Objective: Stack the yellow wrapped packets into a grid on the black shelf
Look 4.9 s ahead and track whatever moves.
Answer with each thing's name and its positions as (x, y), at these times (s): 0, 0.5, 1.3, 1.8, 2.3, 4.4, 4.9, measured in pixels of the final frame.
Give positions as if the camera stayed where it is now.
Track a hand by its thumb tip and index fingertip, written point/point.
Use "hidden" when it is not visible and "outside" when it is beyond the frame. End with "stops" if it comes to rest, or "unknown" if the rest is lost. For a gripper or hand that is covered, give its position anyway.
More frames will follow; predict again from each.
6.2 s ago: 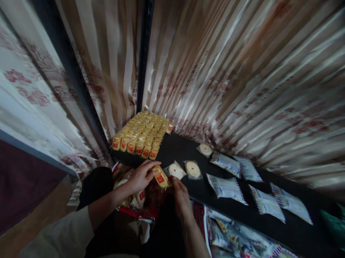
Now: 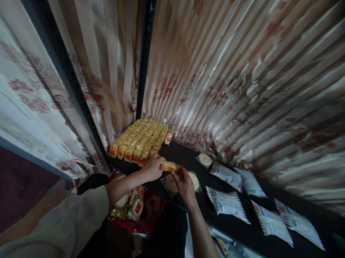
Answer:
yellow wrapped packet with red label: (169, 166) (174, 145) (169, 138) (169, 138) (168, 139) stops
left hand: (163, 166)/(166, 164) (174, 153)/(177, 145) (172, 148)/(170, 143) (173, 147)/(171, 142) (170, 152)/(170, 148) unknown
right hand: (173, 171)/(174, 166) (174, 150)/(173, 148) (169, 142)/(169, 140) (169, 141)/(169, 139) unknown

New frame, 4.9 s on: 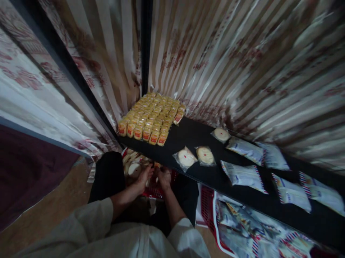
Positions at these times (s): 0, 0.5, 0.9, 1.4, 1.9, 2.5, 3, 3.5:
yellow wrapped packet with red label: (156, 166) (150, 171) (166, 159) (176, 152) (186, 129) (179, 118) stops
left hand: (149, 166)/(152, 165) (143, 169)/(147, 175) (164, 168)/(163, 157) (173, 159)/(172, 149) (183, 142)/(181, 135) (182, 126)/(179, 123) (181, 127)/(178, 122) unknown
right hand: (159, 167)/(158, 166) (151, 176)/(151, 172) (167, 167)/(165, 161) (178, 157)/(177, 152) (186, 132)/(186, 129) (179, 122)/(180, 119) (182, 119)/(183, 118) (183, 118)/(182, 116)

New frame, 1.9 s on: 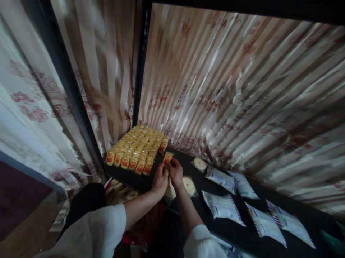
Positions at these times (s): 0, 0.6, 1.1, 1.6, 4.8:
yellow wrapped packet with red label: (168, 158) (162, 148) stops
left hand: (165, 171)/(164, 164) (165, 156)/(162, 153) (164, 156)/(162, 152) unknown
right hand: (168, 162)/(168, 159) (163, 151)/(164, 149) (165, 149)/(166, 148) (166, 148)/(165, 146) (137, 206)/(137, 202)

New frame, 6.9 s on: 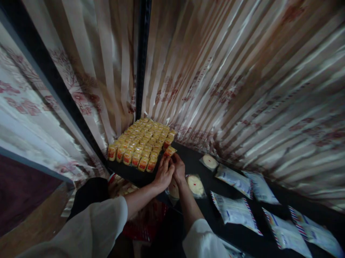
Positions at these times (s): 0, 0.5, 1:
yellow wrapped packet with red label: (170, 152) (167, 146) (166, 146)
left hand: (173, 165)/(171, 157) (172, 159)/(168, 151) (169, 157)/(166, 151)
right hand: (170, 158)/(169, 157) (168, 153)/(170, 147) (169, 151)/(171, 146)

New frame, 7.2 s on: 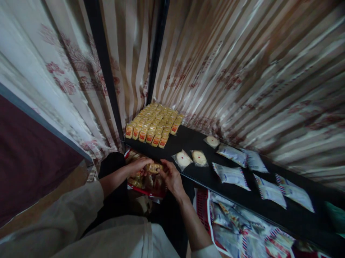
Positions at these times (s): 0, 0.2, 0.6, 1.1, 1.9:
yellow wrapped packet with red label: (155, 168) (157, 164) (173, 158) (184, 158) (180, 135)
left hand: (153, 162)/(153, 169) (159, 157)/(158, 167) (167, 146)/(170, 164) (181, 153)/(177, 154) (177, 148)/(175, 144)
right hand: (159, 169)/(160, 161) (163, 168)/(162, 163) (174, 165)/(173, 158) (188, 156)/(182, 159) (182, 135)/(182, 131)

